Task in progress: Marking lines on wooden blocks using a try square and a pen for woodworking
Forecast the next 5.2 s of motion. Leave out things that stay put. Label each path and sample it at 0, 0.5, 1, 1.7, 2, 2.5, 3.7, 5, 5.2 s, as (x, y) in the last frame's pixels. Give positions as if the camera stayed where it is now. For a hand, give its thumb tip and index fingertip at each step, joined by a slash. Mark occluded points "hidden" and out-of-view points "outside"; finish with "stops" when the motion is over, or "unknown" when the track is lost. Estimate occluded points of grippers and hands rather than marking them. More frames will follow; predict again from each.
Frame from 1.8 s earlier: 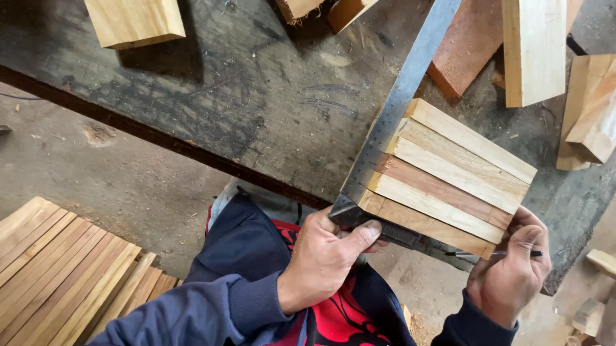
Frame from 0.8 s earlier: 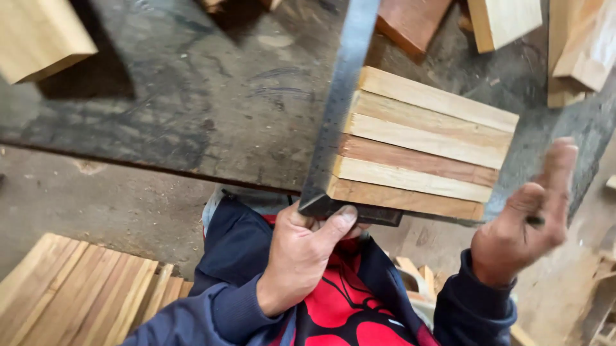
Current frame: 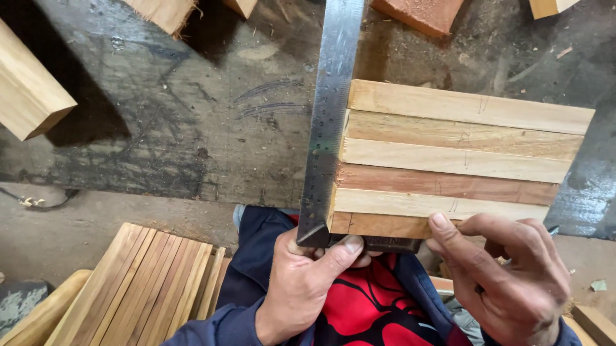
metal try square: (324, 144) (321, 147) (326, 193) outside (532, 187) (542, 186) (515, 172) (531, 185) (534, 186)
ballpoint pen with black ends: (479, 287) (480, 295) outside (542, 328) (497, 320) (499, 296) (499, 289) (510, 285) (512, 285)
left hand: (358, 245)/(363, 236) (359, 249)/(368, 235) outside (468, 258)/(590, 196) outside (454, 292)/(563, 243) (480, 329)/(593, 212) (481, 290)/(564, 212) (491, 291)/(570, 214)
right hand: (452, 230)/(438, 220) (442, 238)/(439, 230) outside (582, 314)/(565, 298) (507, 291)/(496, 278) (490, 272)/(484, 268) (483, 261)/(498, 264) (480, 262)/(488, 264) (486, 265)/(487, 264)

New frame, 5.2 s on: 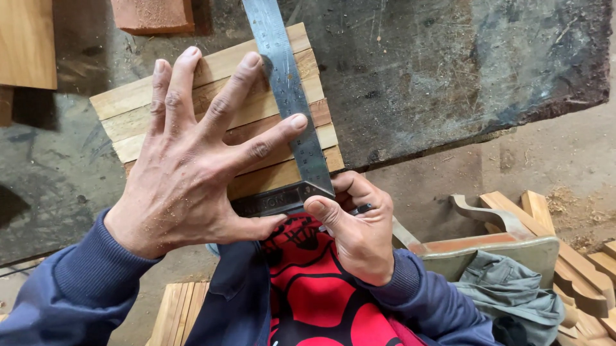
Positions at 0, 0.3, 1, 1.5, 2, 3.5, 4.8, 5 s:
metal try square: (293, 111) (293, 111) (293, 110) (293, 110) (293, 110) (291, 107) (280, 103) (279, 103)
ballpoint pen with black ends: (354, 212) (354, 212) (353, 211) (353, 211) (354, 210) (356, 212) (359, 59) (324, 55)
left hand: (296, 224)/(304, 122) (298, 226)/(304, 122) (292, 222)/(303, 118) (291, 223)/(303, 119) (290, 222)/(303, 121) (291, 224)/(300, 123) (280, 236)/(291, 129) (279, 237)/(289, 127)
right hand: (310, 202)/(326, 201) (310, 202)/(325, 203) (308, 204)/(323, 200) (307, 204)/(322, 201) (310, 203)/(326, 202) (310, 203)/(320, 202) (327, 51)/(341, 40) (304, 48)/(298, 42)

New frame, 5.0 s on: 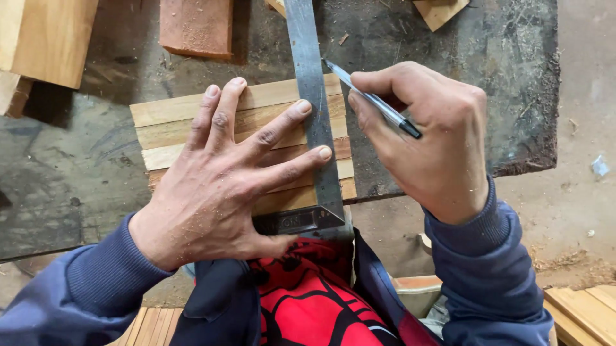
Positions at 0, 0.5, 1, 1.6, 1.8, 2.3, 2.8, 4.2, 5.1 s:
metal try square: (318, 130) (318, 132) (319, 133) (322, 136) (322, 137) (323, 134) (314, 132) (200, 151) (169, 154)
ballpoint pen with black ends: (373, 99) (381, 126) (393, 199) (404, 254) (413, 261) (410, 223) (361, 222) (290, 274) (280, 258)
left hand: (298, 251)/(326, 151) (302, 248)/(324, 150) (300, 249)/(327, 151) (304, 251)/(328, 153) (305, 249)/(329, 154) (305, 247)/(332, 154) (308, 271)/(326, 125) (248, 244)/(244, 234) (231, 228)/(230, 228)
right hand: (357, 90)/(354, 85) (359, 118)/(359, 118) (370, 190)/(365, 187) (378, 247)/(378, 241) (383, 256)/(379, 249) (387, 211)/(365, 215) (325, 220)/(332, 239) (268, 253)/(262, 237) (264, 229)/(252, 213)

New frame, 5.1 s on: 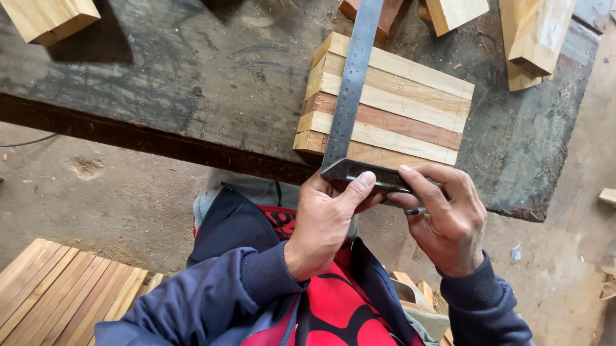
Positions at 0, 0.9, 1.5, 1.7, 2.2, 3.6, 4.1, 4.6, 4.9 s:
metal try square: (349, 96) (346, 97) (344, 94) (345, 97) (340, 111) (344, 97) (343, 95) (344, 97) (339, 117)
ballpoint pen with black ends: (413, 211) (420, 206) (495, 190) (501, 152) (361, 45) hidden hidden (354, 7) (340, 42)
left hand: (372, 176)/(370, 175) (354, 163)/(358, 180) (352, 165)/(357, 174) (352, 168)/(357, 176) (352, 167)/(355, 177) (351, 168)/(360, 173) stops
right hand: (397, 186)/(406, 168) (389, 187)/(403, 164) (562, 188)/(505, 165) (540, 143)/(545, 157) (337, 55)/(351, 21) unknown

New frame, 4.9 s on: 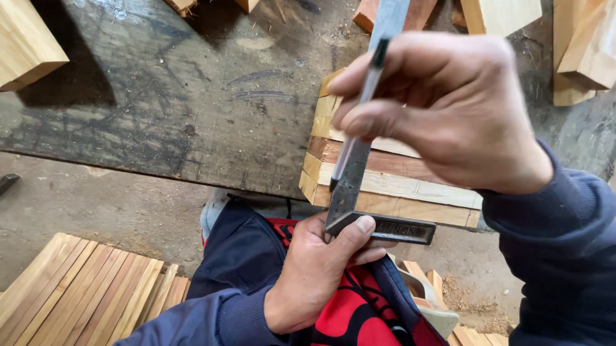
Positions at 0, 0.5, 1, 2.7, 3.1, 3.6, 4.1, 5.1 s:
metal try square: (355, 159) (356, 135) (452, 193) hidden (606, 289) (614, 280) (602, 256) (545, 240)
ballpoint pen with black ends: (360, 111) outside outside hidden (535, 319) (501, 313) (506, 312) (548, 344)
left hand: (369, 221)/(379, 220) (366, 227)/(369, 231) (402, 303)/(401, 283) (348, 239)/(328, 229) (351, 239)/(329, 209) (359, 242)/(311, 210) (386, 259)/(362, 245) (435, 328)/(437, 311)
right hand: (342, 123)/(340, 89) outside/(594, 246) outside/(488, 327) unknown

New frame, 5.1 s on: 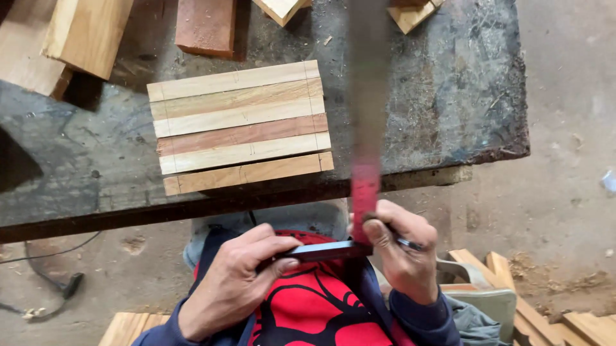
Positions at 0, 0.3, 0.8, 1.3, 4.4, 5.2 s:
metal try square: (368, 144) (396, 144) (373, 134) (290, 119) outside (328, 102)
ballpoint pen with black ends: (406, 242) (418, 247) (405, 235) (356, 218) (548, 139) hidden
orange-brown wooden block: (249, 173) (249, 173) (249, 173) (249, 173) (249, 173) (261, 183)
left hand: (297, 261)/(304, 248) (354, 272)/(353, 227) (331, 247)/(345, 226) (299, 223)/(294, 188) (288, 136)/(280, 53) (205, 199)/(158, 187)
right hand: (371, 227)/(354, 224) (387, 220)/(376, 221) (375, 217)/(362, 209) (315, 205)/(310, 198) (576, 91)/(565, 88) unknown

